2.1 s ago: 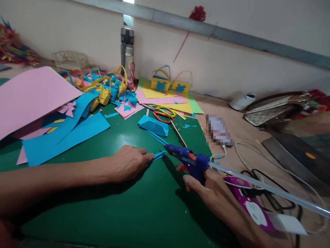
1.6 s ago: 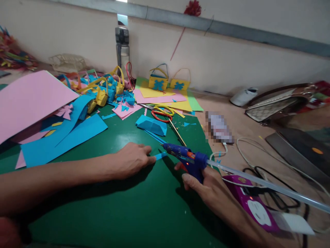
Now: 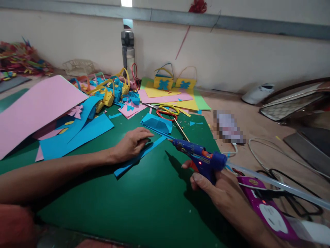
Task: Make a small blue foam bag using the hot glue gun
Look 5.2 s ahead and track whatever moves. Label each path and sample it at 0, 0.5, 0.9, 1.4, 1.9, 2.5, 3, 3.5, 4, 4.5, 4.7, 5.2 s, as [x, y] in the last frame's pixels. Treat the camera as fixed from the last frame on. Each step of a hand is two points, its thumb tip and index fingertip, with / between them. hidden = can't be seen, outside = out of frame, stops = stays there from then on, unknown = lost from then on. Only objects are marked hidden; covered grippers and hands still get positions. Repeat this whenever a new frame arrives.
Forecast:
blue hot glue gun: [204, 157] [183, 171] [166, 178] [164, 170] [155, 176] [144, 187] [157, 174] [196, 151] [164, 131] [163, 130] [158, 133] [158, 131]
narrow blue foam strip: [141, 156] [137, 155] [132, 156] [130, 158] [129, 157] [128, 157] [129, 157] [133, 157] [138, 158] [141, 156] [143, 156] [128, 165]
left hand: [148, 139]/[155, 137] [132, 152]/[141, 156] [130, 152]/[140, 157] [132, 156]/[143, 155] [132, 155]/[142, 156] [131, 155]/[142, 156] [131, 154]/[142, 156] [135, 163]/[141, 158] [134, 164]/[141, 161] [131, 167]/[143, 162] [127, 171]/[141, 165] [104, 182]/[121, 177]
right hand: [193, 169]/[185, 167] [178, 185]/[172, 182] [161, 197]/[160, 192] [157, 186]/[157, 186] [148, 196]/[152, 196] [136, 209]/[140, 198] [150, 191]/[155, 191] [176, 159]/[173, 159] [157, 133]/[154, 138] [156, 131]/[151, 137] [151, 135]/[147, 140] [151, 135]/[146, 141]

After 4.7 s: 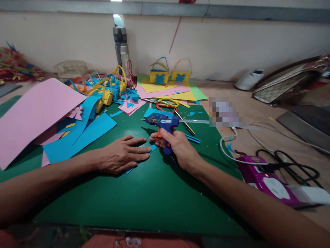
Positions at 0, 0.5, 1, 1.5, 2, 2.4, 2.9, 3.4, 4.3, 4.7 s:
blue hot glue gun: [164, 125] [164, 123] [181, 122] [247, 122] [244, 130] [241, 135] [242, 138] [208, 149] [216, 146] [300, 122]
narrow blue foam strip: [153, 148] [138, 159] [158, 151] [141, 127] [126, 138] [135, 130] stops
narrow blue foam strip: [190, 138] [190, 138] [190, 138] [190, 138] [190, 138] [167, 125] [172, 142] [166, 150] [166, 165] [167, 161]
left hand: [137, 166]/[150, 158] [116, 179]/[132, 172] [147, 176]/[155, 155] [133, 159]/[138, 141] [141, 118]/[140, 119] [151, 123]/[149, 126] [147, 140]/[147, 143] [152, 152]/[151, 153] [160, 148]/[168, 132] unknown
right hand: [157, 127]/[154, 134] [157, 128]/[152, 135] [172, 124]/[165, 127] [237, 126]/[219, 126] [236, 138]/[214, 138] [231, 141]/[210, 141] [229, 145]/[210, 140] [202, 161]/[197, 162] [209, 157]/[198, 153] [259, 134]/[247, 132]

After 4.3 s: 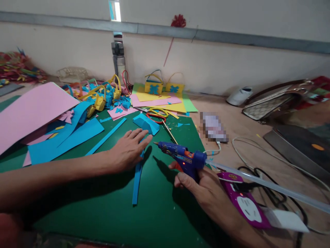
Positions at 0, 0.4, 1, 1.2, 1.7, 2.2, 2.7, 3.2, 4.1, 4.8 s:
blue hot glue gun: [187, 158] [251, 142] [194, 151] [194, 152] [195, 151] [191, 159] [181, 155] [176, 153] [171, 160] [167, 166]
narrow blue foam strip: [138, 172] [140, 168] [139, 173] [143, 158] [147, 160] [145, 155] [133, 164] stops
right hand: [178, 168]/[172, 163] [219, 149]/[213, 147] [183, 156]/[177, 155] [183, 157]/[177, 156] [184, 157]/[177, 156] [182, 171]/[180, 169] [175, 165]/[174, 167] [171, 163]/[174, 172] [169, 179]/[174, 178] [166, 180]/[163, 177]

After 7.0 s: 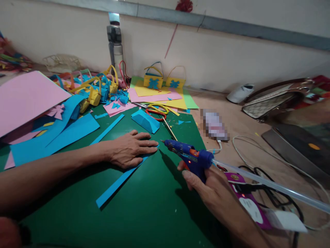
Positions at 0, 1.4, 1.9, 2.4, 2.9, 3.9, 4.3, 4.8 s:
blue hot glue gun: [193, 156] [158, 179] [153, 176] [150, 179] [149, 185] [150, 186] [145, 189] [146, 190]
narrow blue foam strip: [129, 173] [125, 161] [125, 166] [123, 170] [124, 172] [127, 169] stops
left hand: [142, 160]/[159, 152] [117, 170]/[124, 166] [117, 172]/[126, 170] [116, 177]/[120, 182] [116, 180]/[117, 179] [115, 178]/[121, 176] [114, 178]/[119, 178] [120, 162]/[130, 162]
right hand: [184, 165]/[180, 168] [153, 197]/[153, 196] [146, 192]/[150, 189] [144, 200]/[152, 201] [143, 204]/[146, 195] [143, 208]/[146, 194] [140, 213]/[146, 215] [141, 211]/[146, 213]

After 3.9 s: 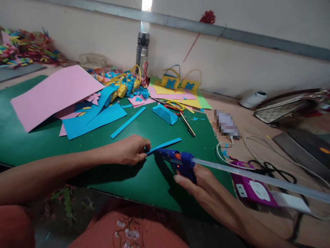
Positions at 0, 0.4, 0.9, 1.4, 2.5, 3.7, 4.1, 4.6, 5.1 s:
blue hot glue gun: [179, 160] [175, 162] [176, 162] [175, 162] [159, 163] [155, 164] [152, 165] [165, 163] [175, 161]
left hand: [146, 155]/[149, 155] [144, 155]/[148, 156] [149, 143]/[156, 145] [161, 137]/[173, 145] [163, 137]/[173, 144] [164, 138]/[173, 144] [165, 139]/[173, 144] [163, 138]/[173, 145] [162, 137]/[172, 144]
right hand: [175, 173]/[173, 168] [173, 176]/[176, 180] [173, 175]/[175, 180] [172, 176]/[176, 181] [160, 179]/[165, 181] [155, 180]/[160, 182] [154, 180]/[156, 181] [165, 178]/[169, 178] [171, 173]/[176, 177]

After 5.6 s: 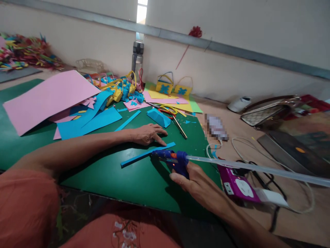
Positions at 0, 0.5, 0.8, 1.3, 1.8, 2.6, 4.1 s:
blue hot glue gun: [174, 159] [179, 160] [203, 155] [197, 128] [197, 134] stops
left hand: [155, 139]/[166, 146] [156, 140]/[166, 148] [156, 140]/[166, 148] [156, 141]/[165, 147] [156, 147]/[164, 151] [136, 154]/[146, 161] [128, 212]/[144, 172]
right hand: [171, 171]/[171, 171] [178, 171]/[178, 171] [198, 163]/[194, 152] [210, 134]/[202, 123] [209, 137]/[201, 126] [176, 154]/[167, 147] [160, 166]/[167, 149]

